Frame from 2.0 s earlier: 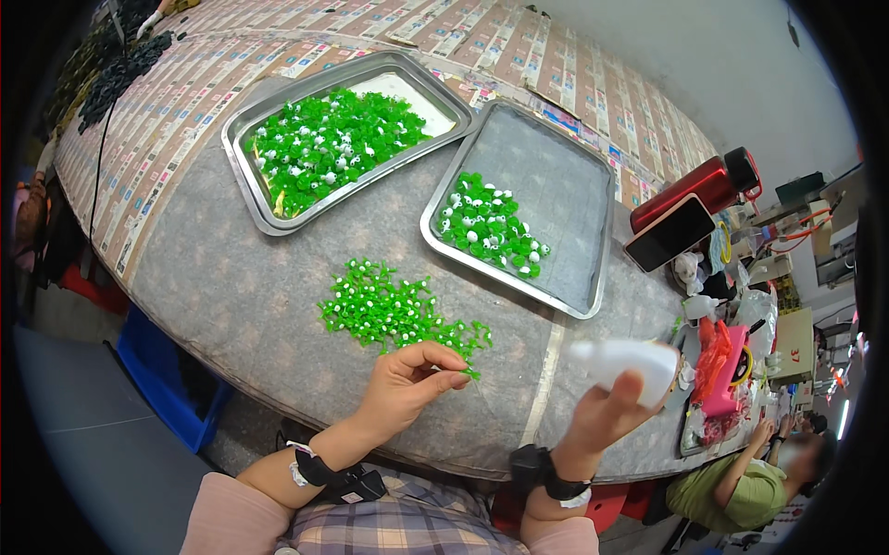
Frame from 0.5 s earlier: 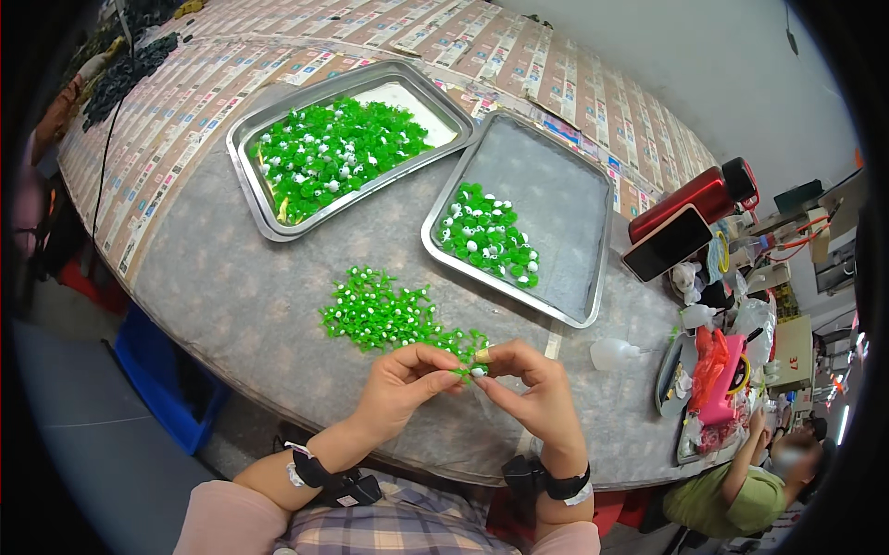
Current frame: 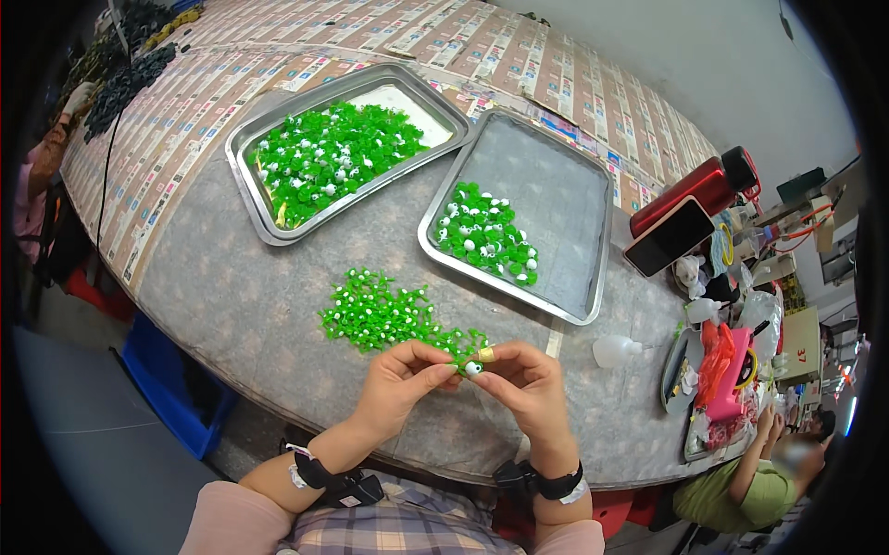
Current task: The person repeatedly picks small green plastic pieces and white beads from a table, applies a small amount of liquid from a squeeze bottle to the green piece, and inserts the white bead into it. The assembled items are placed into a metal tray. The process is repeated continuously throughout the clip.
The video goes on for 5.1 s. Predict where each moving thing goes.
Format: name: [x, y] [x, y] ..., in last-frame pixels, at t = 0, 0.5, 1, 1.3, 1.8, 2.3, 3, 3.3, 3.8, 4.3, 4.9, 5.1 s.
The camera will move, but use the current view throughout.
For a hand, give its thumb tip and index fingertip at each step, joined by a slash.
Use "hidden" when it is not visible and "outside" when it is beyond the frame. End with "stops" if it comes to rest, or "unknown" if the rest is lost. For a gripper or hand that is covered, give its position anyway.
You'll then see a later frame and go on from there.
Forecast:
translucent squeeze bottle: [614, 351] [614, 351] [614, 351] [614, 351] [614, 351] [614, 351] [636, 345] [634, 361] [565, 396] [551, 397] [560, 392] [569, 397]
small green plastic piece: hidden hidden hidden hidden [481, 350] [479, 381] [470, 377] [465, 376] [464, 378] [463, 378] stops
left hand: [444, 369]/[447, 360] [451, 380]/[448, 373] [445, 363]/[442, 358] [340, 196]/[330, 172] [459, 373]/[465, 354] [469, 383]/[476, 369] [460, 379]/[472, 368] [453, 375]/[467, 365] [450, 374]/[452, 370] [451, 374]/[452, 373] [451, 374]/[453, 374] [450, 373]/[451, 365]
right hand: [478, 377]/[483, 358] [474, 377]/[472, 354] [482, 370]/[476, 353] [502, 341]/[510, 331] [494, 350]/[499, 344] [485, 372]/[485, 360] [618, 348]/[636, 329] [638, 387]/[643, 348] [527, 417]/[582, 372] [504, 414]/[563, 373] [527, 412]/[580, 370] [549, 416]/[584, 373]

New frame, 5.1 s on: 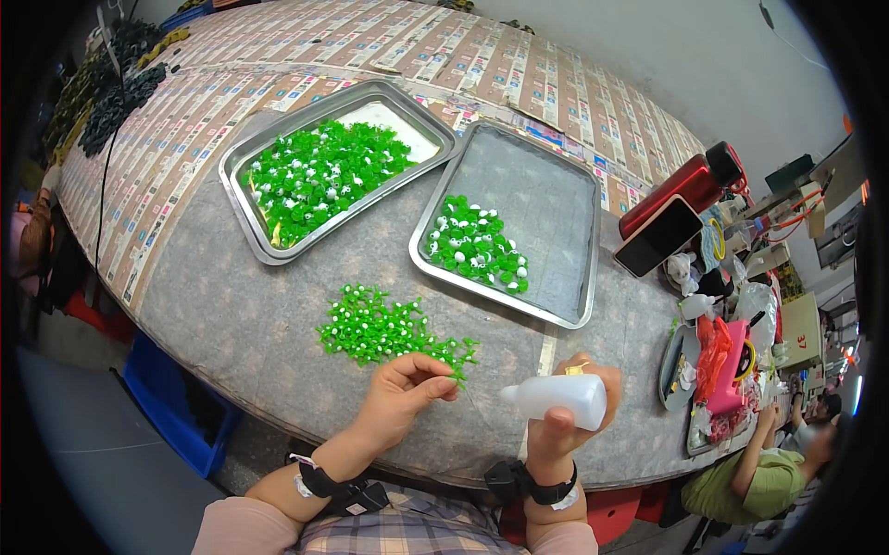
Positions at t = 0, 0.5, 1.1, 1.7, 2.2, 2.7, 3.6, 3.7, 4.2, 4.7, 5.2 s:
translucent squeeze bottle: [560, 398] [546, 393] [612, 349] stops
white and green bead: hidden hidden hidden hidden hidden [536, 278] [469, 382] stops
right hand: [542, 418]/[575, 375] [525, 411]/[567, 368] [608, 352]/[627, 333] [511, 287]/[518, 283] [516, 283]/[517, 282] [544, 288]/[552, 277] [471, 392]/[471, 370] [470, 392]/[471, 370] [473, 382]/[472, 364] [470, 384]/[474, 368] [474, 381]/[464, 364]

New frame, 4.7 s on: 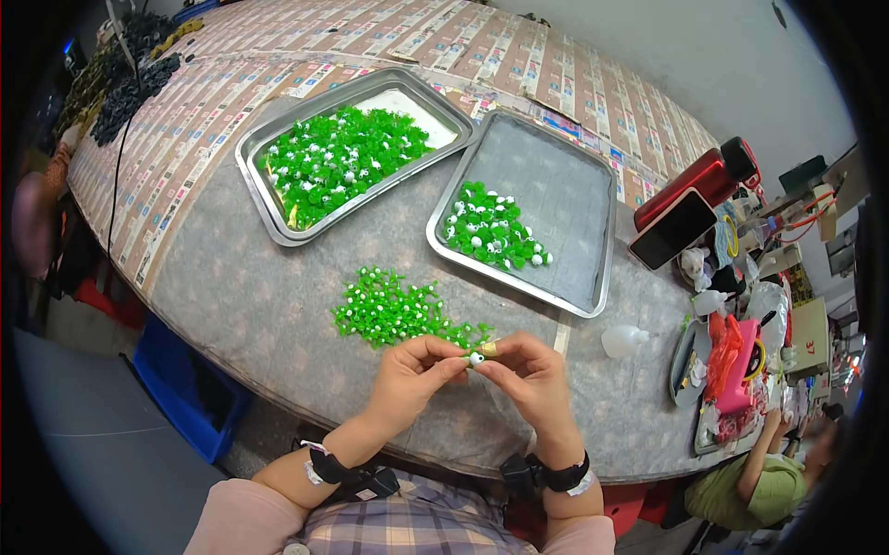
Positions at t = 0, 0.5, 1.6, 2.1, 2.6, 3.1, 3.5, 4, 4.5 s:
translucent squeeze bottle: [624, 340] [624, 340] [624, 340] [624, 340] [627, 352] [572, 372] [557, 373] [565, 371] [572, 374]
left hand: [459, 362]/[460, 356] [467, 373]/[461, 364] [478, 364]/[486, 347] [462, 363]/[467, 355] [460, 362]/[464, 354] [460, 363]/[460, 356] [458, 360]/[461, 358] [457, 360]/[460, 361] [460, 363]/[459, 354]
right hand: [483, 368]/[488, 352] [487, 366]/[477, 349] [491, 360]/[493, 356] [647, 342]/[666, 327] [621, 375]/[638, 337] [542, 398]/[585, 345] [524, 396]/[572, 345] [540, 393]/[583, 345] [552, 395]/[586, 346]

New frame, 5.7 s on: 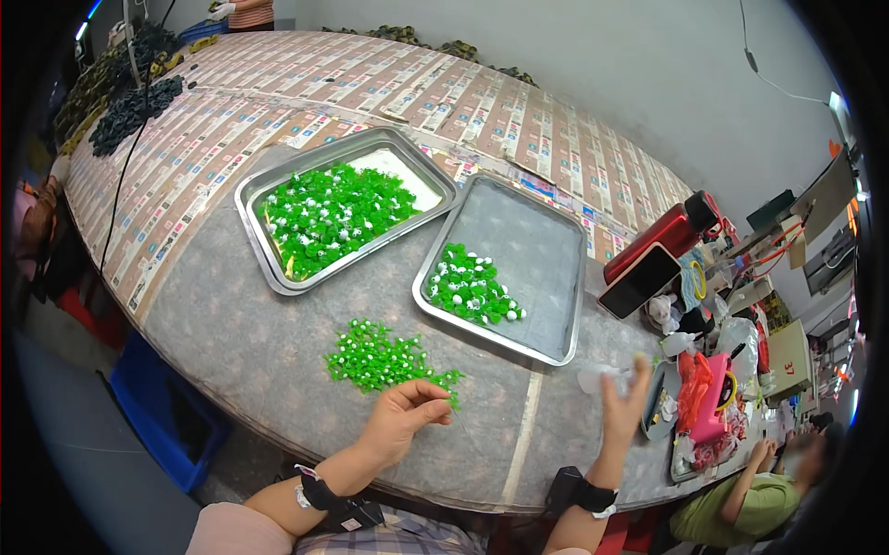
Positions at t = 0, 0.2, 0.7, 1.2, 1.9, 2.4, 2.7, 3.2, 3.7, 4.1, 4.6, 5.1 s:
white and green bead: hidden hidden [528, 314] [458, 397] [452, 399] [453, 398] [459, 394] [450, 398] [454, 399] [455, 398] [453, 403] [454, 408]
right hand: [613, 374]/[634, 356] [589, 338]/[597, 320] [528, 325]/[534, 309] [465, 404]/[461, 384] [456, 407]/[454, 387] [462, 397]/[455, 388] [474, 392]/[462, 381] [461, 398]/[453, 389] [458, 405]/[460, 389] [460, 404]/[464, 389] [463, 405]/[457, 390] [461, 408]/[450, 396]

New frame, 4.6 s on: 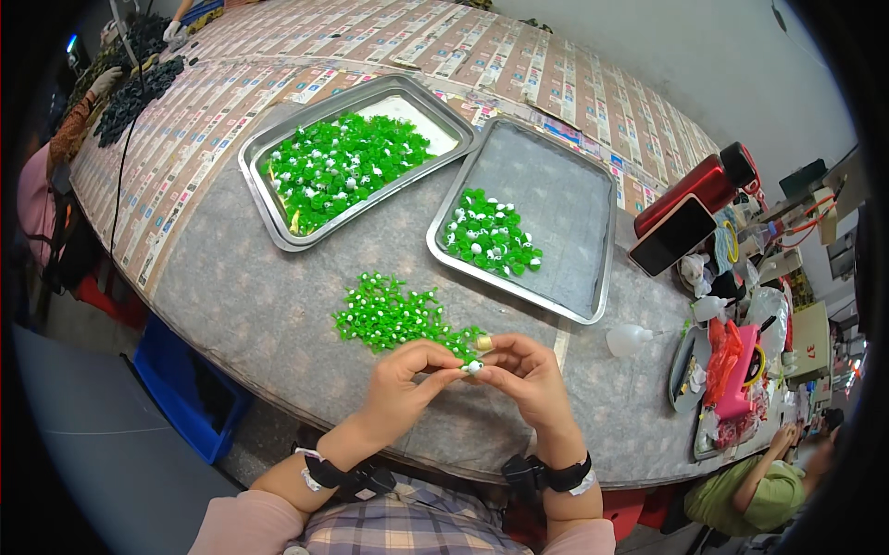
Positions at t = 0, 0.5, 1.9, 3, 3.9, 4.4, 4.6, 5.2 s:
left hand: [459, 373]/[457, 365] [462, 378]/[457, 368] [478, 408]/[492, 404] [511, 437]/[518, 428] [509, 436]/[520, 425] [507, 436]/[518, 427] [514, 439]/[524, 428] [520, 433]/[536, 421]
right hand: [484, 368]/[479, 352] [483, 372]/[471, 358] [512, 539]/[503, 523] [532, 407]/[536, 410] [528, 401]/[532, 405] [525, 399]/[531, 402] [525, 397]/[530, 401] [506, 423]/[522, 416]

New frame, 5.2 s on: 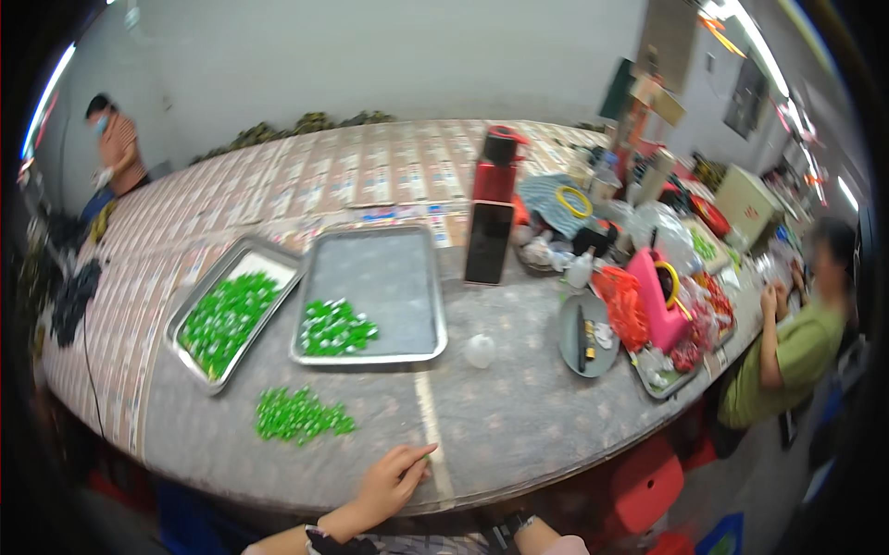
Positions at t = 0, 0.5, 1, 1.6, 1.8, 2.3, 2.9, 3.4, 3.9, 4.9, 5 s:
translucent squeeze bottle: [481, 350] [481, 350] [490, 343] [368, 381] [354, 408] [344, 414] [352, 410] [362, 410] [364, 407] hidden hidden
small green plastic piece: hidden [377, 447] [365, 443] [350, 431] stops
left hand: [423, 464]/[433, 449] [369, 451]/[376, 437] [355, 445]/[361, 435] [343, 431]/[347, 426] [343, 434]/[346, 430] [341, 434]/[345, 431] [341, 433]/[346, 434] [342, 436]/[337, 428] stops
right hand: [467, 466]/[480, 454] [485, 513]/[477, 492] [486, 350]/[495, 333] [374, 395]/[426, 355] [357, 432]/[411, 386] [349, 442]/[387, 393] [359, 436]/[399, 390] [370, 433]/[408, 384] [373, 419]/[410, 379] [393, 323]/[399, 318] [391, 320]/[399, 317]

